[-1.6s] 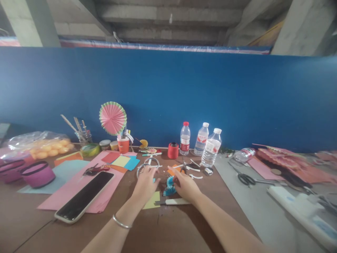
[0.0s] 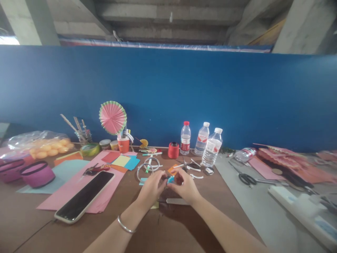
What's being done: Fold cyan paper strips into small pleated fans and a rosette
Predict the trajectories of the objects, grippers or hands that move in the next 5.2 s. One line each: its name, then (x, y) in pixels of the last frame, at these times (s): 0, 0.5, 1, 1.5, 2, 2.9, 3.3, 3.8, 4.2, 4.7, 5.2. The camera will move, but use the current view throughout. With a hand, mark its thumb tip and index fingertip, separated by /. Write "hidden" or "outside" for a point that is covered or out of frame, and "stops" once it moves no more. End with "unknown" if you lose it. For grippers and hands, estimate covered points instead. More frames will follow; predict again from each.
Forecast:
right hand: (170, 183)/(172, 174) (173, 179)/(171, 179) (171, 186)/(168, 184) (169, 182)/(169, 185) (171, 179)/(171, 184) (170, 178)/(171, 177) (171, 179)/(171, 181) (170, 179)/(172, 183) stops

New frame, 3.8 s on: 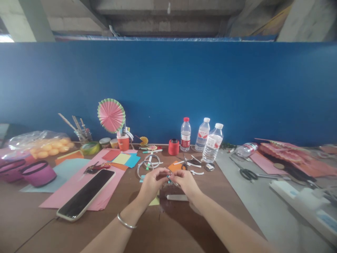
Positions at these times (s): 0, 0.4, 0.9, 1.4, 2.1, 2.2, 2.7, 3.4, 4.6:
small cyan pleated paper fan: (169, 178) (170, 175) hidden hidden (169, 176) (169, 176) (168, 174) (162, 172) (166, 174)
left hand: (169, 178)/(169, 172) (169, 180)/(170, 175) (170, 181)/(171, 177) (169, 181)/(171, 178) (167, 174)/(165, 170) (166, 174)/(165, 170) (165, 173)/(163, 170) (160, 168)/(157, 167) (168, 172)/(166, 168)
right hand: (170, 176)/(171, 180) (170, 178)/(170, 182) (169, 178)/(170, 181) (170, 180)/(170, 182) (170, 177)/(170, 175) (171, 178)/(170, 175) (172, 176)/(172, 176) (175, 172)/(174, 173) (170, 178)/(167, 178)

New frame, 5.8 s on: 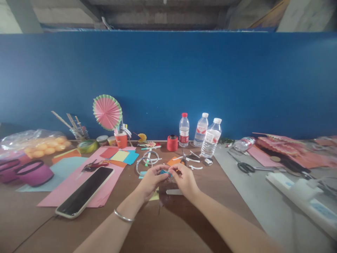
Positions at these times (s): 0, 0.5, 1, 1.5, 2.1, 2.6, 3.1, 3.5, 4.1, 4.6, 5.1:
left hand: (170, 175)/(170, 168) (169, 175)/(170, 168) (170, 177)/(171, 167) (164, 172)/(167, 165) (166, 170)/(169, 169) (167, 170)/(168, 168) (167, 171)/(169, 169) (167, 171)/(168, 169) (167, 171)/(168, 169) (163, 168)/(164, 166) (165, 171)/(167, 170)
right hand: (171, 170)/(170, 171) (173, 168)/(171, 170) (177, 165)/(175, 167) (172, 172)/(168, 171) (169, 172)/(168, 172) (170, 172)/(170, 171) (171, 172)/(170, 174) (171, 171)/(171, 173) (172, 170)/(171, 173) (175, 165)/(176, 165) (168, 172)/(168, 170)

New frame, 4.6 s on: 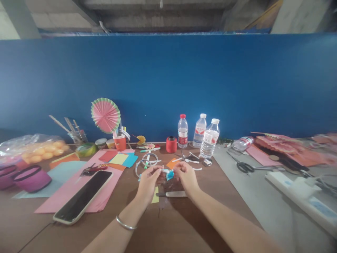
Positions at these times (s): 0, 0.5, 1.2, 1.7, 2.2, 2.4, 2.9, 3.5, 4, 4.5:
left hand: (162, 170)/(163, 168) (164, 173)/(166, 172) (167, 174)/(168, 172) (166, 174)/(169, 172) (166, 174)/(169, 173) (166, 174)/(169, 173) (166, 173)/(168, 171) stops
right hand: (174, 167)/(175, 167) (167, 174)/(168, 172) (173, 176)/(171, 180) (172, 175)/(171, 177) (172, 171)/(172, 174) (171, 171)/(172, 174) (171, 171)/(172, 172) (169, 172)/(171, 167) (169, 174)/(171, 168) (170, 172)/(174, 170)

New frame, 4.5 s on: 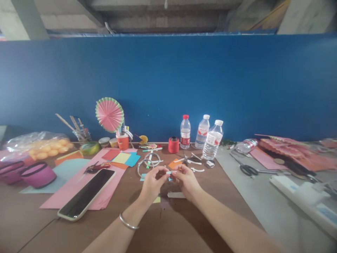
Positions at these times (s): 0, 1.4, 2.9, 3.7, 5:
small cyan pleated paper fan: (169, 173) (170, 173) (162, 168) (165, 173) (166, 174)
left hand: (168, 174)/(168, 172) (168, 178)/(171, 179) (160, 167)/(159, 165) (163, 168)/(163, 167) (166, 171)/(165, 169)
right hand: (172, 172)/(176, 170) (170, 176)/(171, 178) (174, 173)/(176, 174) (170, 179)/(168, 175) (169, 178)/(171, 168)

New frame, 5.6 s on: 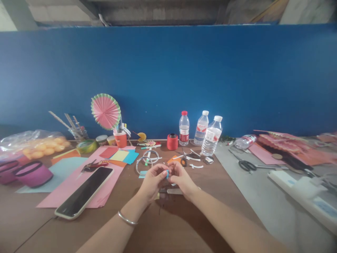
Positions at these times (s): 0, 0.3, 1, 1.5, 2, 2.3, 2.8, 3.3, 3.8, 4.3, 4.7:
small cyan pleated paper fan: (167, 174) (157, 167) (162, 164) (161, 164) (164, 166) (163, 166) (161, 162) (160, 162) (161, 161) (164, 164) (164, 165)
small cyan pleated paper fan: (169, 176) (169, 171) (170, 175) (172, 164) (176, 163) (175, 163) (174, 165) (173, 166) stops
left hand: (168, 172)/(167, 170) (157, 164)/(156, 162) (158, 164)/(158, 161) (159, 164)/(156, 164) (163, 166)/(161, 167) (161, 165)/(159, 166) (163, 167)/(160, 166) (161, 168)/(159, 167) (162, 167)/(160, 167) (167, 170)/(166, 165) (167, 170)/(166, 166)
right hand: (169, 178)/(170, 166) (168, 173)/(172, 163) (176, 176)/(172, 175) (174, 169)/(174, 166) (174, 167)/(176, 162) (174, 167)/(176, 160) (172, 168)/(173, 163) (171, 169)/(171, 166) stops

